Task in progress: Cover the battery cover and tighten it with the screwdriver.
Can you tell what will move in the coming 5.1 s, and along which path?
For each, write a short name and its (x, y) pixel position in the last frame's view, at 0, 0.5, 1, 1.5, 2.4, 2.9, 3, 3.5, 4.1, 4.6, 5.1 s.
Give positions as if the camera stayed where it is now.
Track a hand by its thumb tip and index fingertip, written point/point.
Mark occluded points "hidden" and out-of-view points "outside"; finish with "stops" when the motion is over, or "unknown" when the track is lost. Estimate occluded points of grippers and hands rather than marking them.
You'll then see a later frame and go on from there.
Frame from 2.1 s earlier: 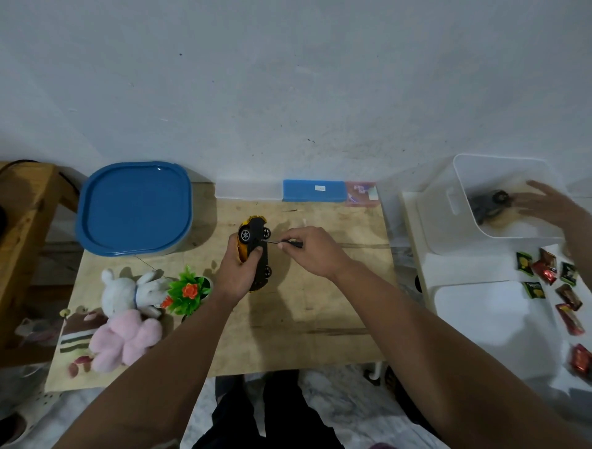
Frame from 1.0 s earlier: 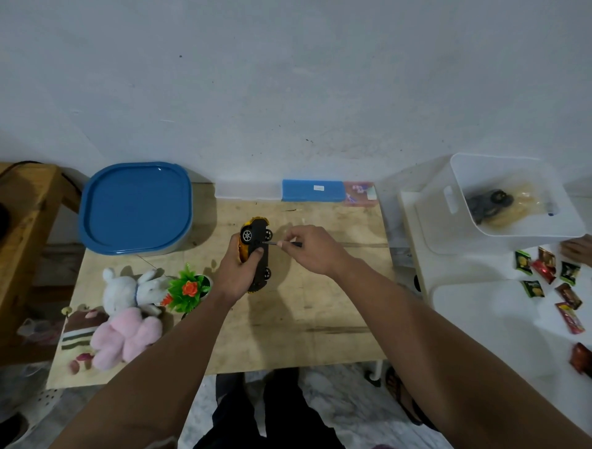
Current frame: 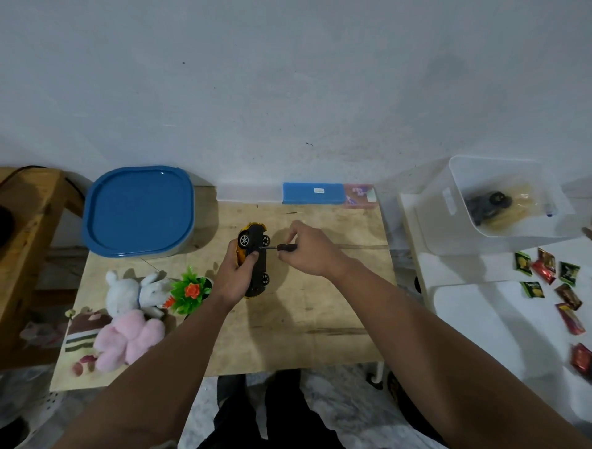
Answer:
gold toy car: (253, 258) (253, 259) (253, 259) (256, 261) (262, 260) (276, 254) (278, 253) (276, 249) (281, 248) (280, 244) (295, 253)
small black-handled screwdriver: (281, 247) (279, 247) (281, 245) (284, 248) (290, 249) (305, 247) (307, 246) (305, 239) (310, 240) (324, 237) (332, 241)
left hand: (253, 250)/(253, 239) (252, 251)/(252, 240) (251, 251)/(250, 240) (255, 254)/(256, 242) (263, 251)/(265, 241) (274, 249)/(278, 244) (276, 247)/(279, 241) (271, 242)/(277, 238) (280, 242)/(281, 236) (289, 243)/(273, 227) (305, 263)/(281, 245)
right hand: (278, 249)/(285, 245) (277, 241)/(286, 249) (278, 245)/(289, 250) (281, 248)/(286, 245) (287, 253)/(295, 254) (299, 251)/(302, 252) (300, 252)/(305, 248) (300, 240)/(301, 241) (309, 238)/(306, 246) (325, 235)/(321, 245) (331, 238)/(329, 246)

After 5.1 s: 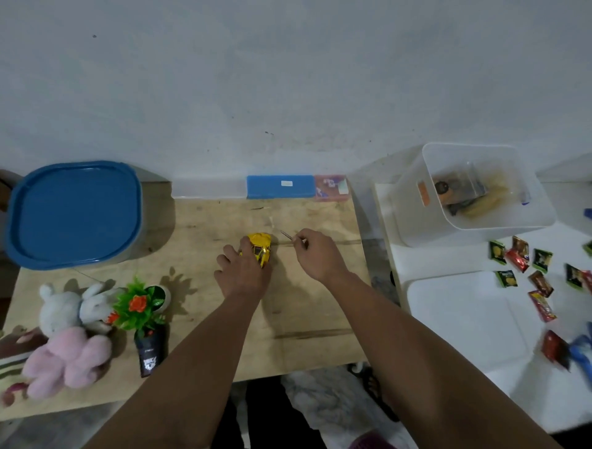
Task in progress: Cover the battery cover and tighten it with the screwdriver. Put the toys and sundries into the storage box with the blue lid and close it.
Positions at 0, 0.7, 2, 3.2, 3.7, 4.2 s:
gold toy car: (260, 253) (260, 258) (243, 258) stops
small black-handled screwdriver: (297, 240) (290, 231) (205, 198) (205, 185) (201, 185) hidden
translucent white plastic case: (209, 188) (209, 188) (195, 186) (198, 181) (194, 178) (199, 184)
left hand: (271, 263)/(244, 245) (272, 248)/(239, 235) (197, 197)/(169, 177) (188, 196)/(162, 168) (187, 196)/(162, 170) (186, 208)/(169, 179)
right hand: (296, 237)/(295, 246) (287, 230)/(287, 236) (216, 201)/(216, 186) (222, 190)/(208, 179) (213, 184)/(208, 167) (217, 203)/(213, 192)

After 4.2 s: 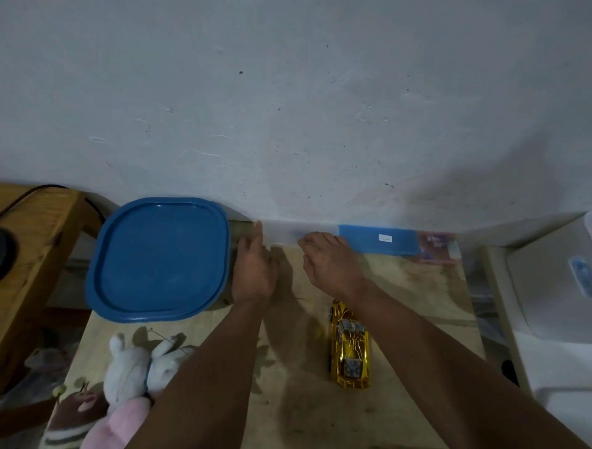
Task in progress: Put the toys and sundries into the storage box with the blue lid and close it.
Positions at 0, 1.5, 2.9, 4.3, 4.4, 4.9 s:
translucent white plastic case: (291, 233) (286, 248) stops
blue storage box lid: (159, 259) (145, 261) (280, 286) (173, 352) stops
white rabbit plush: (142, 370) (142, 370) (142, 370) (142, 370) (129, 367) (96, 332)
pink flower plush: (117, 426) (117, 426) (117, 426) (127, 444) (130, 425) (78, 410)
brown striped cake plush: (74, 417) (74, 417) hidden (83, 430) (83, 430) outside
left hand: (270, 257)/(256, 222) (94, 308)/(107, 294) (123, 308)/(113, 301) outside/(92, 383) outside/(91, 383) (21, 407)/outside
right hand: (308, 256)/(303, 242) (199, 313)/(169, 294) (326, 298)/(334, 278) outside/(108, 385) (123, 448)/(110, 384) (17, 429)/(37, 371)

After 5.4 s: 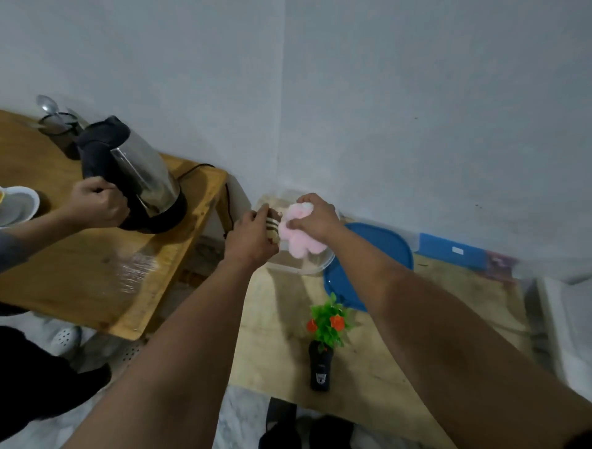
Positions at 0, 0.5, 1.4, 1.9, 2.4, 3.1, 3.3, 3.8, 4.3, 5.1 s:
white rabbit plush: (306, 206) (304, 226) stops
pink flower plush: (301, 231) (289, 250) stops
brown striped cake plush: (271, 227) (268, 241) stops
small artificial potted plant: (328, 323) (328, 323) (339, 323) (342, 339) (325, 244) (317, 251) stops
black remote control: (320, 366) (320, 366) (320, 366) (320, 366) (320, 366) (320, 366) (320, 366) (320, 366) (322, 347) hidden
left hand: (277, 246)/(266, 205) (262, 250)/(259, 229) (257, 252)/(252, 232) (258, 253)/(250, 232) (262, 252)/(246, 226) (265, 250)/(244, 226) (265, 249)/(245, 225) (262, 252)/(245, 229) (265, 252)/(252, 230) (267, 221)/(267, 201)
right hand: (286, 222)/(297, 203) (317, 259)/(321, 257) (329, 306)/(340, 304) (327, 329)/(338, 323) (309, 239)/(315, 228) (302, 249)/(309, 226) (316, 251)/(314, 238) (325, 283)/(331, 285) (314, 347)/(318, 318) (317, 211)/(318, 200)

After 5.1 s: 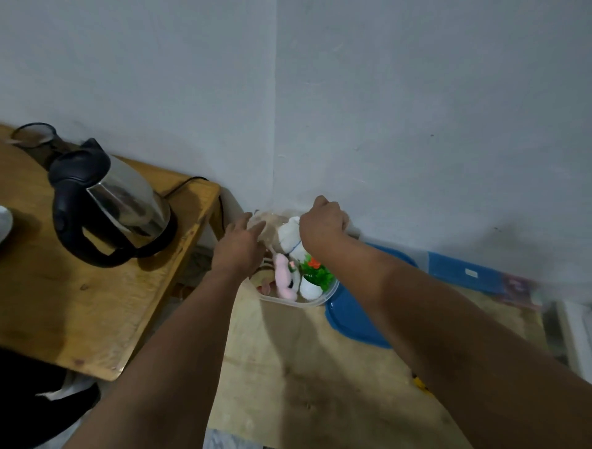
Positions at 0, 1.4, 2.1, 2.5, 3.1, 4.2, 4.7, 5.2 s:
blue storage box lid: (359, 305) (359, 305) (359, 305) (359, 305) (385, 299) (310, 287) (308, 278) (297, 261)
left hand: (261, 244)/(262, 221) (258, 238)/(255, 239) (254, 236)/(251, 211) (255, 247)/(254, 232) (246, 258)/(249, 246) (243, 239)/(250, 251) (256, 250)/(244, 247) (255, 240)/(249, 248)
right hand: (317, 233)/(318, 219) (282, 251)/(293, 224) (293, 237)/(293, 233) (347, 230)/(345, 225) (387, 284)/(435, 272) (282, 234)/(275, 213) (336, 255)/(362, 240) (342, 232)/(343, 235)

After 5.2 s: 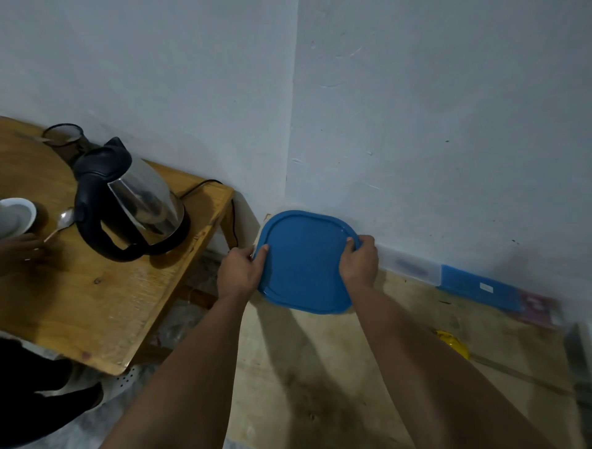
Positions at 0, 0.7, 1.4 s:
left hand: (265, 241)/(259, 250) (267, 242)/(262, 235) (263, 249)/(260, 224)
right hand: (352, 238)/(353, 242) (350, 237)/(351, 255) (351, 248)/(350, 249)

